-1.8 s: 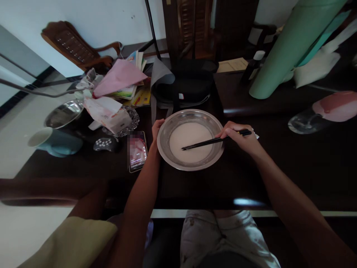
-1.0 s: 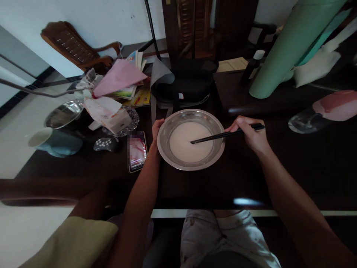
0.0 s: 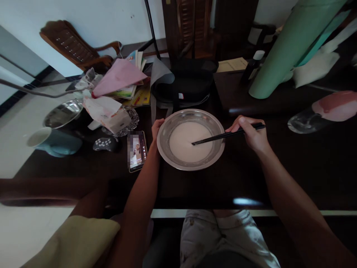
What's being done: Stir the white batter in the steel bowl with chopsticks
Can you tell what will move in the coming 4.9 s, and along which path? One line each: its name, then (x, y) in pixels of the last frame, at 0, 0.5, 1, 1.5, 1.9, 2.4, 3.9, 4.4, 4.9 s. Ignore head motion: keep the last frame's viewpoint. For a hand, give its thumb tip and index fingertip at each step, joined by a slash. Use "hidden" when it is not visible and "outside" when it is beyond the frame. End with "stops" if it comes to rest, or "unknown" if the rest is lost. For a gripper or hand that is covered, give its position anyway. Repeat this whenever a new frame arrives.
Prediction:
pair of black chopsticks: (228, 135) (228, 136) (225, 138) (222, 139) (226, 137) (226, 136) (216, 138) (219, 137) (220, 135)
right hand: (238, 119)/(231, 133) (237, 119)/(231, 133) (234, 121)/(229, 135) (230, 124)/(227, 136) (235, 121)/(231, 135) (234, 120)/(230, 134) (223, 131)/(221, 138) (226, 128)/(223, 137) (228, 126)/(224, 135)

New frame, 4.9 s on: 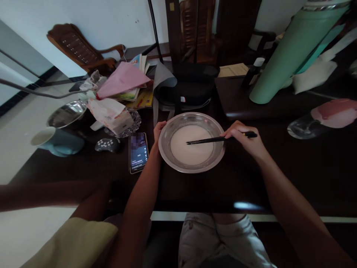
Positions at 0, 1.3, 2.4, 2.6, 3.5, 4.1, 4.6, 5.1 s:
pair of black chopsticks: (221, 138) (220, 138) (230, 140) (221, 138) (220, 139) (229, 140) (225, 142) (219, 142)
right hand: (229, 130)/(225, 139) (226, 131)/(222, 138) (236, 125)/(231, 138) (229, 130)/(224, 138) (228, 130)/(225, 138) (236, 124)/(232, 138) (233, 127)/(229, 140) (227, 132)/(223, 141)

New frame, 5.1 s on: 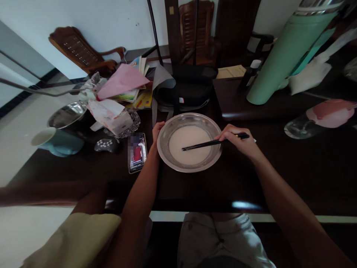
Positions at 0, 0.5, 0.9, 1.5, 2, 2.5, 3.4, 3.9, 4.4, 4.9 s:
pair of black chopsticks: (215, 142) (215, 140) (215, 140) (225, 136) (226, 139) (221, 141) (216, 143) (216, 140) (219, 138) (225, 138)
right hand: (223, 132)/(220, 141) (222, 133)/(219, 139) (223, 133)/(219, 140) (232, 125)/(227, 135) (232, 125)/(228, 138) (229, 128)/(225, 139) (224, 131)/(222, 141) (224, 131)/(221, 139) (225, 130)/(222, 138) (230, 127)/(226, 137)

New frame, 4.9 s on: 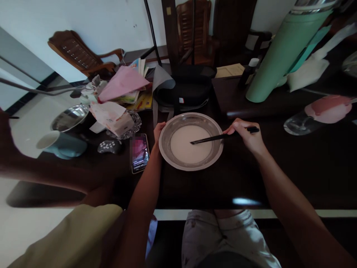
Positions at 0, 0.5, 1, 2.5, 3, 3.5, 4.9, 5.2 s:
pair of black chopsticks: (225, 136) (225, 139) (217, 142) (226, 135) (227, 138) (224, 141) (219, 136) (213, 141)
right hand: (230, 125)/(226, 135) (230, 125)/(226, 137) (225, 129)/(222, 139) (230, 125)/(227, 135) (231, 125)/(227, 137) (229, 126)/(226, 139) (225, 129)/(222, 137) (221, 132)/(220, 140)

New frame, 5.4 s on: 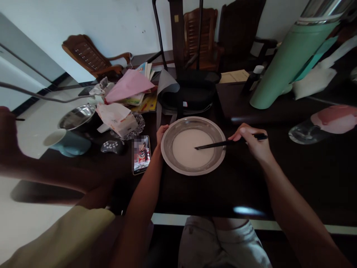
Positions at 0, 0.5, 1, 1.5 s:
pair of black chopsticks: (230, 142) (225, 148) (216, 148) (219, 143)
right hand: (234, 131)/(230, 142) (231, 135)/(227, 146) (224, 139)/(222, 147) (225, 138)/(223, 145)

